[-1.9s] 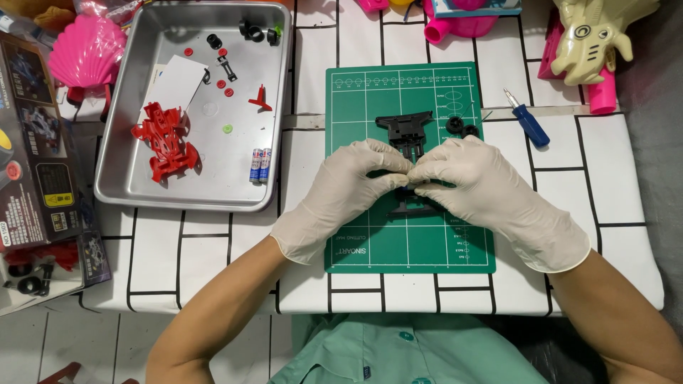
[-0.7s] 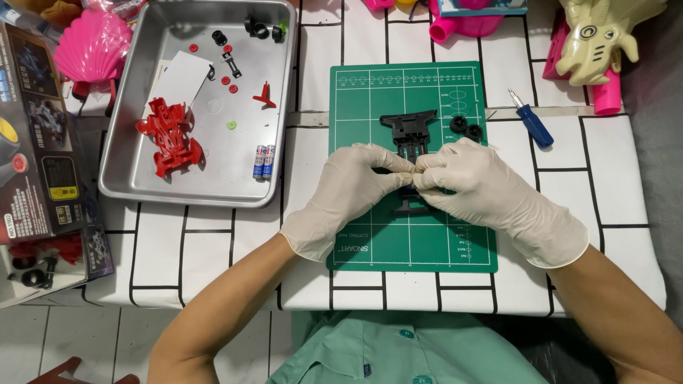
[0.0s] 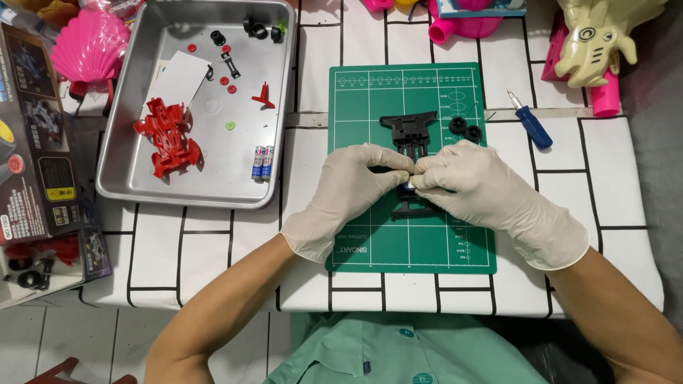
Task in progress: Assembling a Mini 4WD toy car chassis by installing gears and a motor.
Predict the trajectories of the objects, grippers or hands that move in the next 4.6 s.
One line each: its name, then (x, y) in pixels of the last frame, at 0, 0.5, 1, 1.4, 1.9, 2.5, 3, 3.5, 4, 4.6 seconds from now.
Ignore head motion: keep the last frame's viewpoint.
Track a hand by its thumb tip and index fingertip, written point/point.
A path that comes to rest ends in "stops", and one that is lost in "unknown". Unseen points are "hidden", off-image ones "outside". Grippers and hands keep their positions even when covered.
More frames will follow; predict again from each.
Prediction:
left hand: (406, 179)/(412, 165) (413, 183)/(412, 158) (411, 183)/(410, 170) (410, 183)/(405, 168) (406, 179)/(400, 162) (405, 185)/(398, 172) stops
right hand: (420, 187)/(425, 188) (419, 185)/(421, 180) (422, 186)/(424, 186) (423, 184)/(427, 183) (431, 175)/(432, 173) (424, 185)/(426, 181) (418, 187)/(418, 180) (423, 187)/(422, 179) stops

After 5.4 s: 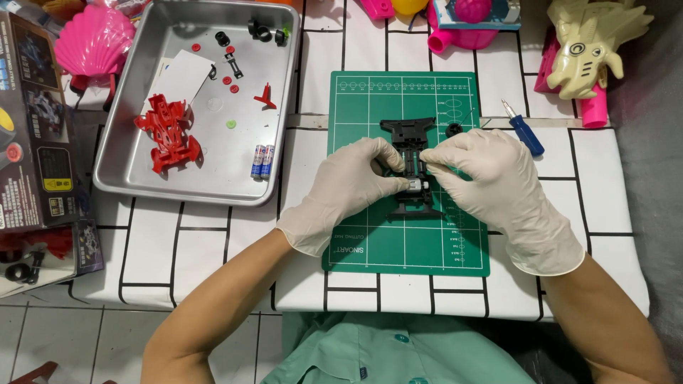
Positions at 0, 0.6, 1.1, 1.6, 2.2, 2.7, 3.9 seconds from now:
black wheel with metal axle: (468, 139) (468, 139) (468, 139) (468, 139) (467, 139) (467, 140) (479, 176)
left hand: (405, 190)/(399, 171) (420, 188)/(397, 176) (407, 172)/(393, 167) (244, 88)/(242, 77) (228, 130)/(230, 122) (236, 97)/(245, 83) (425, 181)/(441, 190)
right hand: (428, 160)/(426, 160) (450, 133)/(450, 134) (521, 114)/(506, 98) (476, 156)/(476, 134) (474, 145)/(474, 133) (476, 137)/(473, 133) (480, 182)/(465, 184)

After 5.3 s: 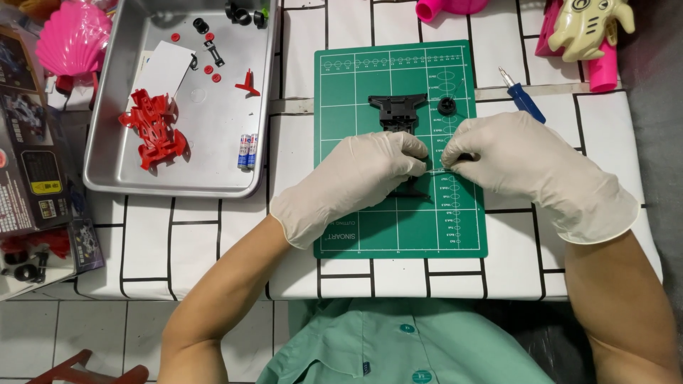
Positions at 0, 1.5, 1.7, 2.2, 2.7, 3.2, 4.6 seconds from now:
black toy car chassis: (399, 126) (392, 126) (390, 116) (379, 103) (372, 102) (370, 102) (364, 106)
black wheel with metal axle: (464, 158) (454, 155) (454, 151) (450, 143) (432, 150) (430, 150) (420, 151)
left hand: (410, 177)/(427, 172) (405, 157)/(386, 100) (396, 158)/(374, 88) (394, 148)/(365, 88) (402, 157)/(374, 94) (395, 153)/(376, 95) (394, 152)/(377, 99)
right hand: (456, 164)/(445, 167) (445, 159)/(433, 159) (444, 153)/(431, 152) (438, 143)/(428, 143) (410, 149)/(407, 153) stops

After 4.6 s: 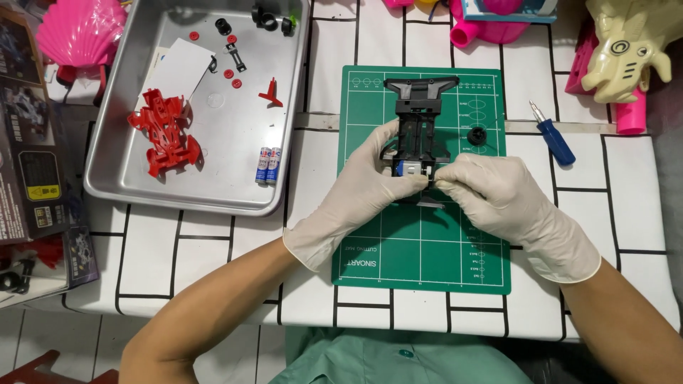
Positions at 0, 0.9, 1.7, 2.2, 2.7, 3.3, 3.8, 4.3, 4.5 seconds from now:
black wheel with metal axle: (454, 182) (462, 185) (464, 182) stops

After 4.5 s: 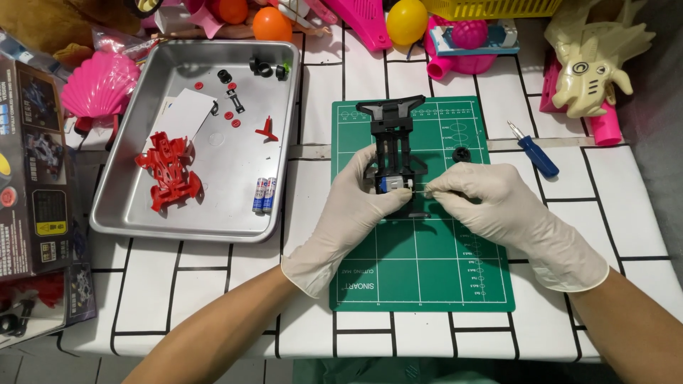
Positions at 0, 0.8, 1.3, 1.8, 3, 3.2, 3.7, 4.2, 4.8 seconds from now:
black wheel with metal axle: (452, 193) (453, 192) (453, 194) (450, 195) (449, 197) (448, 194) (445, 188) (439, 185) (435, 186)
right hand: (434, 190)/(425, 192) (431, 192)/(419, 190) (430, 192)/(420, 190) (428, 188)/(419, 190) (425, 195)/(415, 199) (425, 191)/(419, 201) (432, 197)/(421, 180) (430, 195)/(422, 181) (424, 192)/(417, 177)

